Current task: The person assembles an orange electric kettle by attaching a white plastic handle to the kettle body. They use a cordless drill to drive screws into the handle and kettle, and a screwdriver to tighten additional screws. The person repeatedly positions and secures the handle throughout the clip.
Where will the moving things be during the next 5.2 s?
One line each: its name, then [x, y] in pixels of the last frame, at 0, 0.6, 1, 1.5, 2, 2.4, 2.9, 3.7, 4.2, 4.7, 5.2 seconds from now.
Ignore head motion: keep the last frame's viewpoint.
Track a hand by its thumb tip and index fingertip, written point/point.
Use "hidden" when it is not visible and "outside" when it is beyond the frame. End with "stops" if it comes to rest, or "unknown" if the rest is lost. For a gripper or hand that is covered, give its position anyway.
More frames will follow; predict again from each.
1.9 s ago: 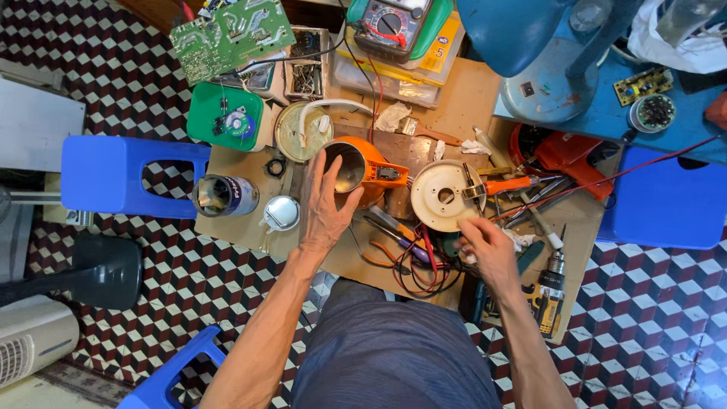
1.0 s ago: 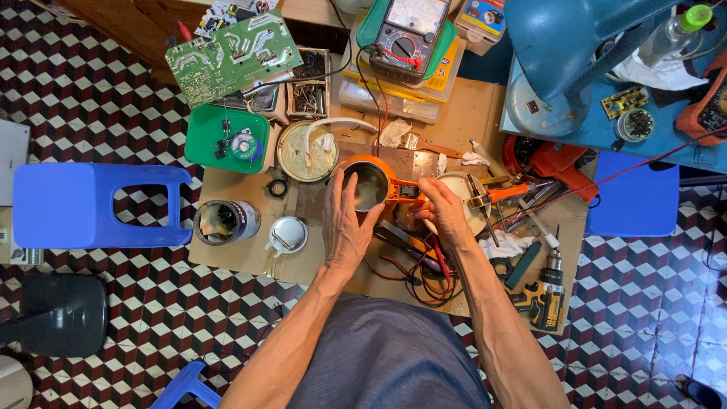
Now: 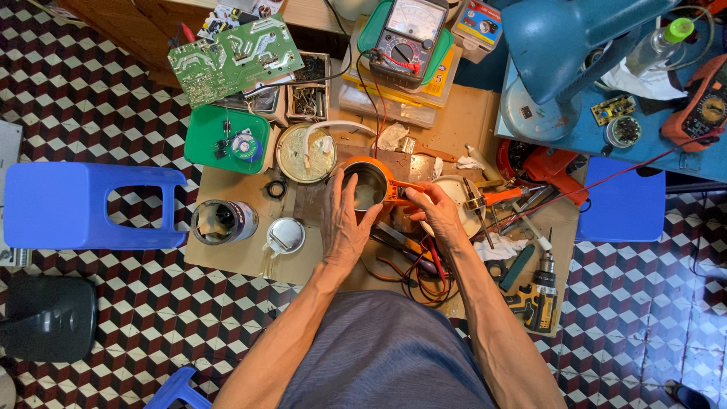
orange electric kettle body: [365, 187] [363, 188] [362, 187] [355, 193] [350, 186] stops
small white switch button: [325, 144] [325, 144] [325, 144] [325, 144] [325, 144] [325, 144] [326, 145] [328, 146] [396, 201] [395, 197] [388, 200]
left hand: [379, 207]/[352, 174] [378, 208]/[351, 174] [377, 207]/[350, 175] [352, 208]/[326, 180] [289, 181]/[283, 174] [311, 158]/[293, 152] [320, 148]/[317, 125] [310, 151]/[320, 152] [378, 193]/[391, 198] [380, 192]/[394, 201] [371, 203]/[381, 199]
right hand: [411, 191]/[411, 186] [407, 190]/[409, 188] [419, 186]/[410, 186] [424, 189]/[414, 184] [435, 201]/[431, 200] [437, 247]/[437, 248] [425, 272]/[425, 273] [427, 231]/[422, 223] [407, 216]/[404, 194] [407, 207]/[398, 204] [415, 210]/[408, 190]

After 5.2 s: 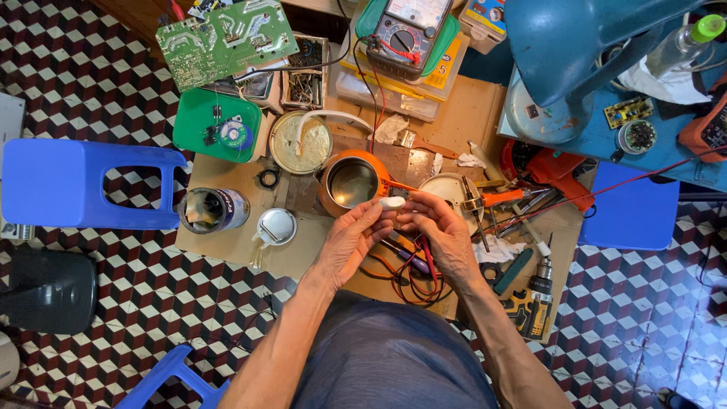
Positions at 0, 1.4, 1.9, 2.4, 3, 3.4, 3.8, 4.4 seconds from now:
small white switch button: [392, 202] [402, 192] [399, 193] [395, 192] [406, 182] [405, 181] [402, 183] [396, 167]
left hand: [373, 206]/[385, 202] [376, 210]/[358, 169] [376, 205]/[363, 168] [378, 206]/[366, 170] [384, 191]/[373, 184] [387, 191]/[373, 184] [382, 192]/[374, 186] [372, 176]/[366, 177]
right hand: [418, 216]/[413, 195] [398, 198]/[403, 187] [394, 200]/[398, 187] [393, 198]/[394, 188] [405, 188]/[405, 175] [402, 186]/[404, 175] [400, 189]/[400, 179] [410, 174]/[403, 163]

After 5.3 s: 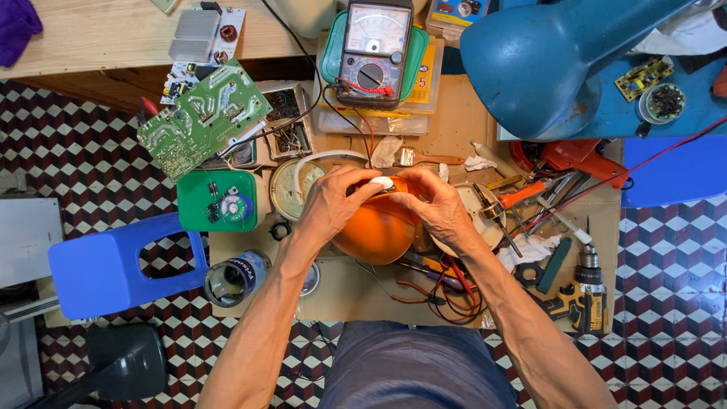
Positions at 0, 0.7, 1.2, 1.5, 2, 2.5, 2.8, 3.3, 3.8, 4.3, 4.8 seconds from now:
orange electric kettle body: [374, 222] [373, 216] [375, 215] [377, 223] [369, 237] [365, 240] [364, 241] [364, 241] [365, 242] [352, 250] [354, 243]
small white switch button: [382, 182] [380, 179] [380, 179] [385, 193] [413, 226] [413, 243] [412, 247] [413, 248] [412, 250] [416, 258] [421, 261]
curved white plastic handle: [328, 155] [328, 155] [328, 155] [328, 155] [328, 155] [328, 155] [328, 155] [328, 155] [328, 155] [328, 155] [309, 150]
left hand: [378, 187]/[376, 176] [378, 185]/[378, 175] [380, 185]/[376, 175] [381, 214]/[373, 172] [387, 251]/[380, 201] [386, 262]/[389, 209] [386, 268]/[388, 214] [389, 268]/[388, 218] [388, 268]/[387, 217] [297, 219]/[281, 209] [287, 180]/[281, 181]
right hand: [395, 200]/[396, 180] [394, 194]/[394, 175] [394, 193]/[395, 176] [401, 208]/[402, 185] [425, 240]/[420, 216] [418, 244]/[411, 241] [416, 248]/[411, 245] [417, 249]/[411, 247] [415, 250]/[410, 246] [422, 247]/[410, 247] [453, 241]/[436, 236]

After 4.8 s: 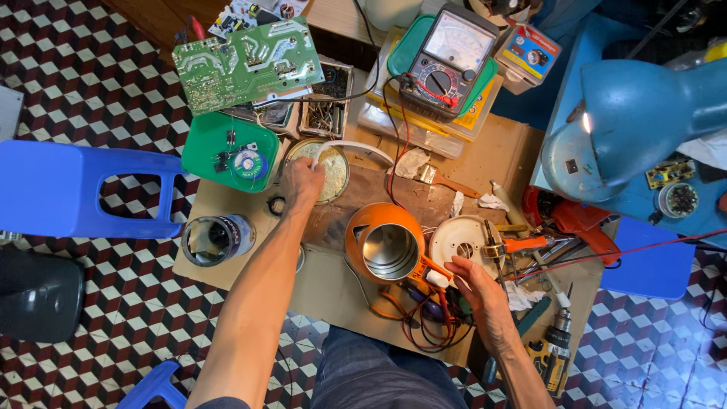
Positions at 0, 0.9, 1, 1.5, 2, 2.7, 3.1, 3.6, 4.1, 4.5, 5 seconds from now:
curved white plastic handle: [349, 144] [488, 292] [477, 285] [446, 258] [429, 235] [423, 237] [422, 236] [418, 247] [420, 258] stops
left hand: [320, 165]/[312, 164] [464, 328]/[489, 302] [457, 320]/[481, 282] [403, 269]/[402, 254] [391, 249]/[391, 236] [393, 250]/[393, 235] [395, 249]/[391, 239] [392, 261]/[384, 227] [407, 279]/[407, 243] [399, 269]/[397, 249] [402, 271]/[401, 248]
right hand: [478, 268]/[455, 260] [497, 340]/[514, 300] [492, 334]/[507, 298] [465, 297]/[473, 269] [444, 272]/[450, 248] [435, 275]/[441, 248] [434, 273]/[440, 245] [433, 279]/[436, 253] [439, 283]/[439, 255] [439, 283]/[440, 250] [441, 282]/[441, 248]

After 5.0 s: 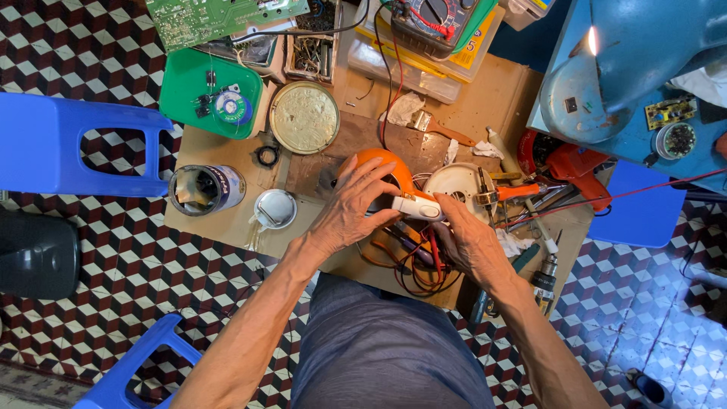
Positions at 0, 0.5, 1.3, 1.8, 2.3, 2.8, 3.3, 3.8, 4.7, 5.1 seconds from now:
curved white plastic handle: [418, 208] [417, 212] [377, 216] [379, 231] [380, 231] [381, 223] [388, 222] [379, 227] stops
purple-handled screwdriver: [421, 253] [421, 253] [421, 253] [421, 253] [421, 253] [421, 253] [415, 245] [492, 263] [470, 239] [469, 241]
left hand: [395, 217]/[394, 193] [406, 238]/[407, 225] [390, 222]/[382, 222] [372, 218]/[384, 230] [374, 222]/[387, 230] [375, 209]/[386, 219] [386, 209]/[391, 218] [377, 216]/[385, 230] stops
right hand: [435, 228]/[436, 193] [430, 236]/[433, 211] [383, 263]/[384, 234] [402, 224]/[392, 221] [395, 219]/[390, 220] [508, 228]/[497, 228] [428, 267]/[428, 257] [480, 269]/[489, 253] [475, 237]/[491, 224] [465, 234]/[482, 219]

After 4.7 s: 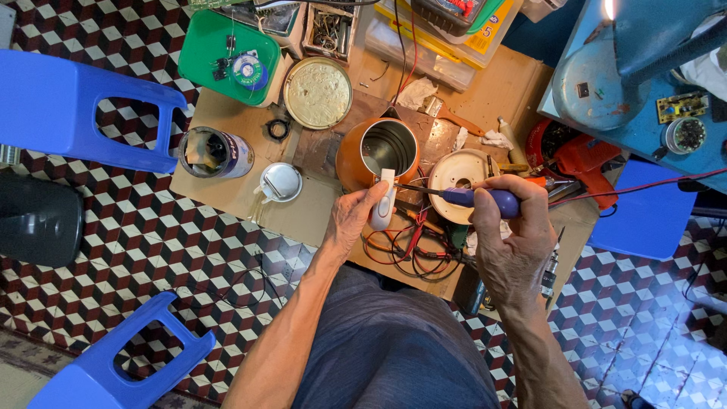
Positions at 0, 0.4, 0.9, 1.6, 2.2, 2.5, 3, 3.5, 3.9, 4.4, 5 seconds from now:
curved white plastic handle: [383, 200] [384, 201] [385, 198] [385, 197] [386, 198] [390, 201] [386, 198] [389, 201] [389, 198] [381, 188] [365, 177]
purple-handled screwdriver: [475, 199] [472, 199] [441, 162] [450, 180] [450, 160] [446, 157] [440, 177] [441, 166] [458, 177] [468, 171] [443, 170]
left hand: [380, 186]/[390, 201] [382, 187]/[391, 205] [382, 185]/[390, 202] [382, 182]/[391, 200] [384, 185]/[391, 202] [388, 187]/[394, 206] [383, 185]/[392, 202] [388, 189]/[393, 212] [387, 186]/[395, 205] [377, 171]/[386, 193] [382, 187]/[350, 168]
right hand: [479, 196]/[496, 184] [471, 191]/[488, 177] [407, 180]/[405, 169] [403, 185]/[408, 177] [407, 184]/[411, 168] [406, 180]/[413, 172] [405, 187]/[405, 178] [401, 180]/[411, 177] [405, 185]/[410, 178] [405, 175]/[408, 162] [387, 172]/[393, 164]

